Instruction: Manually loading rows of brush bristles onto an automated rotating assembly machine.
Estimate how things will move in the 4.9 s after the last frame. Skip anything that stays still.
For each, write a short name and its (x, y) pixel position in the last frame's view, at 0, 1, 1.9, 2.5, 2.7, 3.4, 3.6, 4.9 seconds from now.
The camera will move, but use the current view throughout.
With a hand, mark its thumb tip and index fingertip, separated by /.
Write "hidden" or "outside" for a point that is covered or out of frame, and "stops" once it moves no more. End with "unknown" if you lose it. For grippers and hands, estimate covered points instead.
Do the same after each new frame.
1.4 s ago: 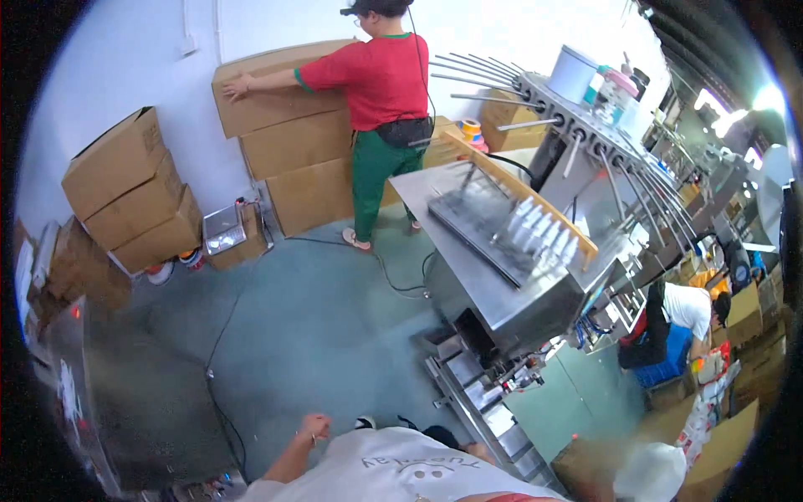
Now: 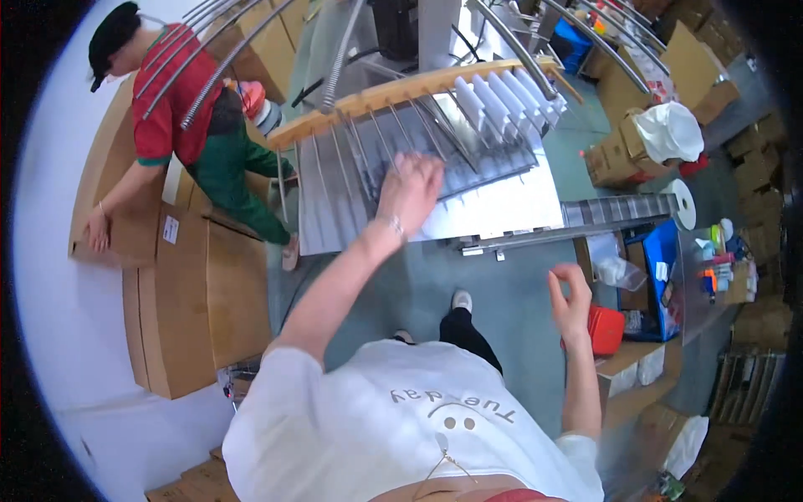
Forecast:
thin metal rod: hidden (500, 237) (531, 182) (555, 194) (551, 181) (568, 182) (566, 179) (595, 221)
row of white bristles: (483, 103) (483, 103) (483, 103) (501, 108) (524, 140) (564, 174) (561, 175) (616, 222)
left hand: (435, 173)/(433, 167) (479, 205)/(488, 218) (444, 99)/(452, 100) (461, 87)/(472, 86) (471, 108)/(478, 107) (496, 120)/(500, 122) (495, 114)/(500, 109) (521, 138)/(529, 141)
right hand: (549, 273)/(555, 274) (561, 303)/(560, 300) (572, 256)/(557, 254) (605, 284)/(585, 284) (591, 245)/(574, 247) (612, 247)/(597, 249) (608, 247)/(593, 244) (645, 311)/(626, 301)

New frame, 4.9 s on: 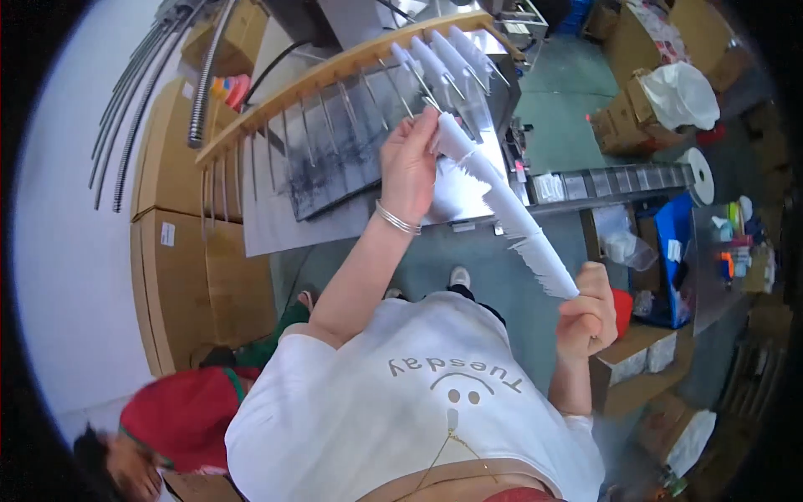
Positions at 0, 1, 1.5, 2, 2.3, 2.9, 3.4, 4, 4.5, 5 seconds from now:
thin metal rod: (508, 201) (215, 328) (172, 241) (169, 114) (183, 69) (215, 23) (227, 10) (196, 26) (177, 49) (183, 65)
row of white bristles: (504, 211) (190, 338) (150, 244) (151, 113) (167, 64) (203, 13) outside (195, 12) (174, 34) (176, 52)
left hand: (414, 114)/(428, 114) (187, 302)/(193, 300) (165, 215)/(169, 215) (168, 96)/(170, 95) (185, 53)/(187, 53) (229, 2)/(230, 3) outside (209, 2)/outside (182, 33)/(178, 34) (188, 61)/(188, 68)
right hand: (578, 324)/(561, 301) (252, 374)/(240, 367) (174, 275)/(173, 268) (169, 130)/(174, 128) (181, 84)/(184, 86) (199, 47)/(205, 46) (199, 41)/(203, 42) (170, 67)/(174, 64) (173, 70)/(180, 71) (180, 72)/(185, 73)

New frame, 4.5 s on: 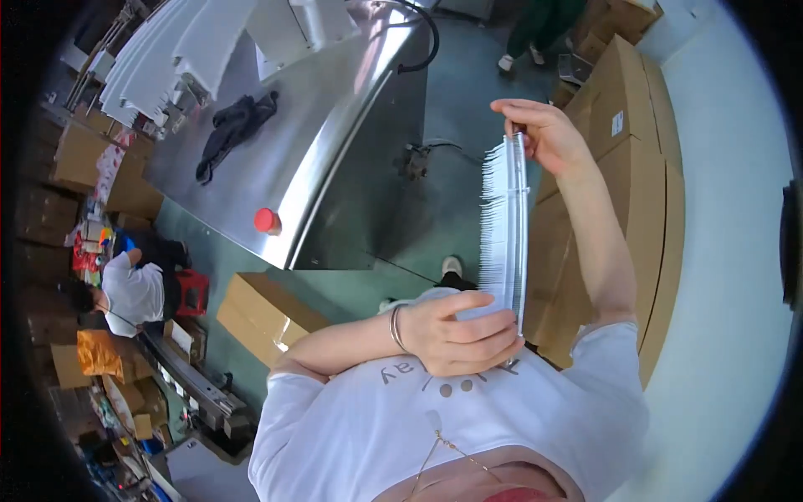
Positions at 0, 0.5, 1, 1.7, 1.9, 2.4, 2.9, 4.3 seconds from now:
thin metal rod: (518, 238) (518, 241) (489, 228) (482, 174) (481, 163) (526, 111) (546, 67) (552, 18)
row of white bristles: (504, 228) (511, 237) (483, 230) (478, 177) (480, 164) (524, 127) (538, 86) (541, 43)
left hand: (494, 341)/(510, 338) (474, 129)/(484, 139) (465, 118)/(475, 125) (411, 104)/(420, 108) (401, 100)/(409, 98) (436, 60)/(433, 45) (413, 24)/(431, 20) outside
right hand: (507, 108)/(493, 109) (499, 125)/(490, 125) (560, 217)/(569, 185) (546, 269)/(551, 270) (553, 255)/(559, 248) (609, 205)/(615, 197) (682, 171)/(674, 162) (681, 219)/(687, 199)

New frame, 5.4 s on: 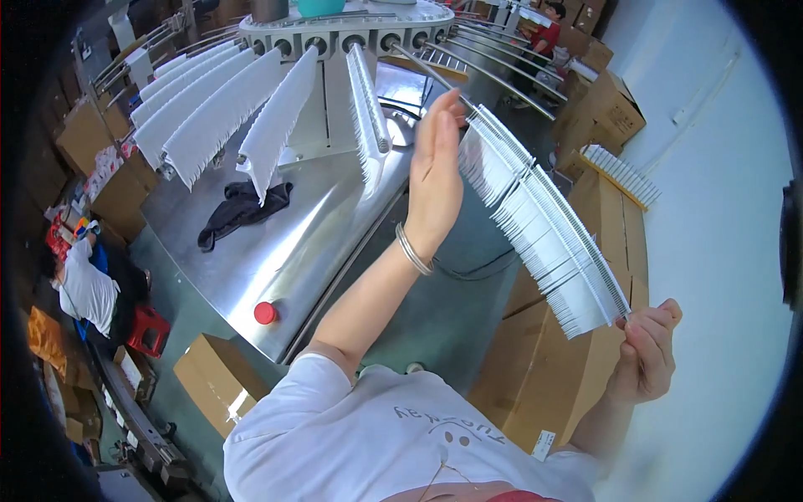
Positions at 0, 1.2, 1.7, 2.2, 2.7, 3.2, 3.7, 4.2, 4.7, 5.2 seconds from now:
thin metal rod: (556, 196) (552, 198) (549, 185) (528, 163) (472, 112) (525, 181) (574, 251) (578, 255) (542, 264) (544, 234)
row of white bristles: (541, 220) (542, 225) (537, 207) (518, 183) (449, 110) (443, 113) (448, 102) (445, 105) stops
left hand: (442, 118)/(459, 103) (508, 154)/(533, 164) (476, 126)/(484, 100) (438, 100)/(447, 82) (436, 193)/(416, 164) (466, 186)/(460, 176) (492, 164)/(481, 161) (493, 169)/(483, 173) (526, 304)/(531, 266) (579, 204)/(580, 190)
right hand: (623, 345)/(630, 327) (611, 338)/(617, 315) (614, 335)/(618, 313) (604, 293)/(610, 269) (531, 168)/(522, 155) (572, 283)/(568, 237) (619, 406)/(615, 362) (625, 383)/(608, 373) (617, 332)/(606, 328) (585, 192)/(579, 185)

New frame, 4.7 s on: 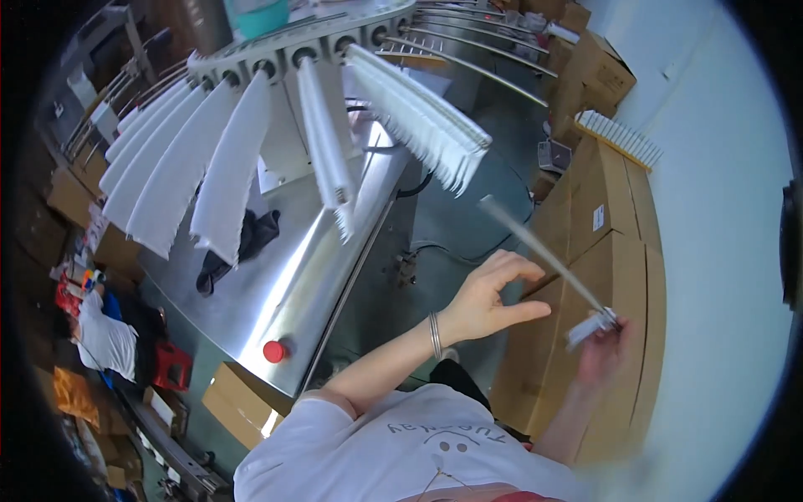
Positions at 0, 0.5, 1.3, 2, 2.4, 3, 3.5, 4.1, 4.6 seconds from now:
thin metal rod: (552, 261) (551, 226) (501, 50) (401, 32) (357, 34) (340, 37) (336, 39) (332, 40) (326, 39)
row of white bristles: hidden hidden hidden (326, 48) (326, 48) (322, 54) (346, 30) (336, 38) (332, 35)
left hand: (537, 314)/(539, 273) (584, 186)/(584, 170) (507, 58)/(496, 41) (356, 68)/(342, 84) (326, 63)/(314, 75) (320, 69)/(318, 75) (332, 68)/(324, 74) (322, 65)/(316, 70) (321, 61)/(316, 65)
right hand: (636, 326)/(624, 323) (589, 172)/(582, 165) (535, 66)/(526, 69) (423, 25)/(421, 28) (380, 21)/(378, 24) (350, 26)/(350, 27) (351, 24)/(350, 26) (341, 30)/(341, 31) (337, 26)/(337, 28)

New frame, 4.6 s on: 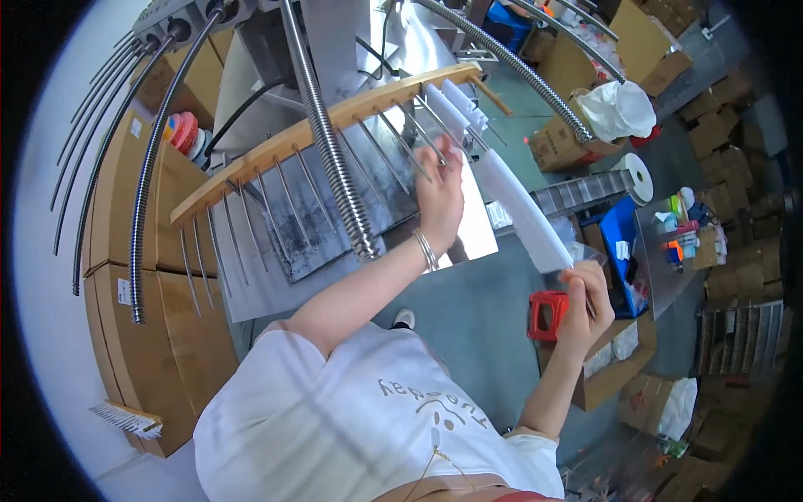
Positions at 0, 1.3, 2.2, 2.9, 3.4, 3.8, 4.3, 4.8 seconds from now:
thin metal rod: (529, 207) (499, 315) (140, 347) (147, 179) (150, 115) (142, 112) (137, 92) (91, 114)
row of white bristles: (522, 213) (487, 333) (119, 347) (131, 171) (143, 107) (135, 109) (136, 91) (95, 111)
left hand: (459, 157)/(457, 146) (411, 221)/(432, 217) (126, 276)/(131, 280) (132, 138)/(142, 141) (109, 132)/(113, 136) (147, 84)/(148, 83) (171, 58)/(173, 57) (118, 78)/(115, 78)
right hand: (573, 278)/(568, 276) (565, 415)/(563, 395) (157, 396)/(146, 389) (166, 118)/(161, 129) (208, 84)/(201, 90) (134, 154)/(137, 152) (78, 155)/(85, 155) (56, 150)/(60, 154)

